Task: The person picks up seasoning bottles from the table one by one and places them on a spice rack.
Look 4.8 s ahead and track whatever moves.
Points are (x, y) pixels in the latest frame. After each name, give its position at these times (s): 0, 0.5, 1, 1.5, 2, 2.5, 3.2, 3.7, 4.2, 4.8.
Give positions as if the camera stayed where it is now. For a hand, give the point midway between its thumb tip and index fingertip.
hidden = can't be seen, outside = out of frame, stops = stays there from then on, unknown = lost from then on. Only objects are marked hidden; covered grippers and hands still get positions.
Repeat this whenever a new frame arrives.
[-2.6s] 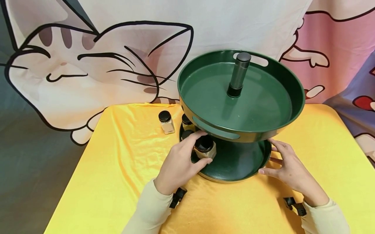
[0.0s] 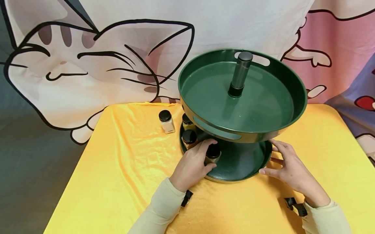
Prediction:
black-capped jar of white seasoning: (166, 122) (166, 122) (166, 122) (166, 122) (166, 122) (166, 121) (167, 121) (165, 122) (163, 126) (158, 129)
left hand: (216, 154) (216, 153) (203, 143) (175, 119) (164, 114) (165, 113) (168, 115) (164, 116) (161, 119) (158, 123)

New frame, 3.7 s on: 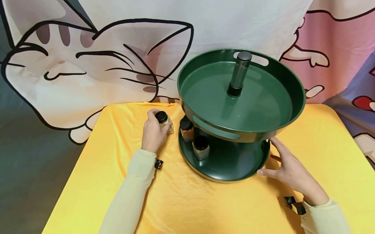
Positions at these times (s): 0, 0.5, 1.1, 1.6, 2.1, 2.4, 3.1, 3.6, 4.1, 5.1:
black-capped jar of white seasoning: (164, 122) (162, 125) (157, 128) (161, 133) (167, 139) (174, 142) (199, 147) (211, 148) (222, 150) (224, 151)
left hand: (163, 116) (161, 118) (157, 123) (159, 128) (165, 135) (174, 138) (201, 146) (215, 147) (226, 148) (227, 151)

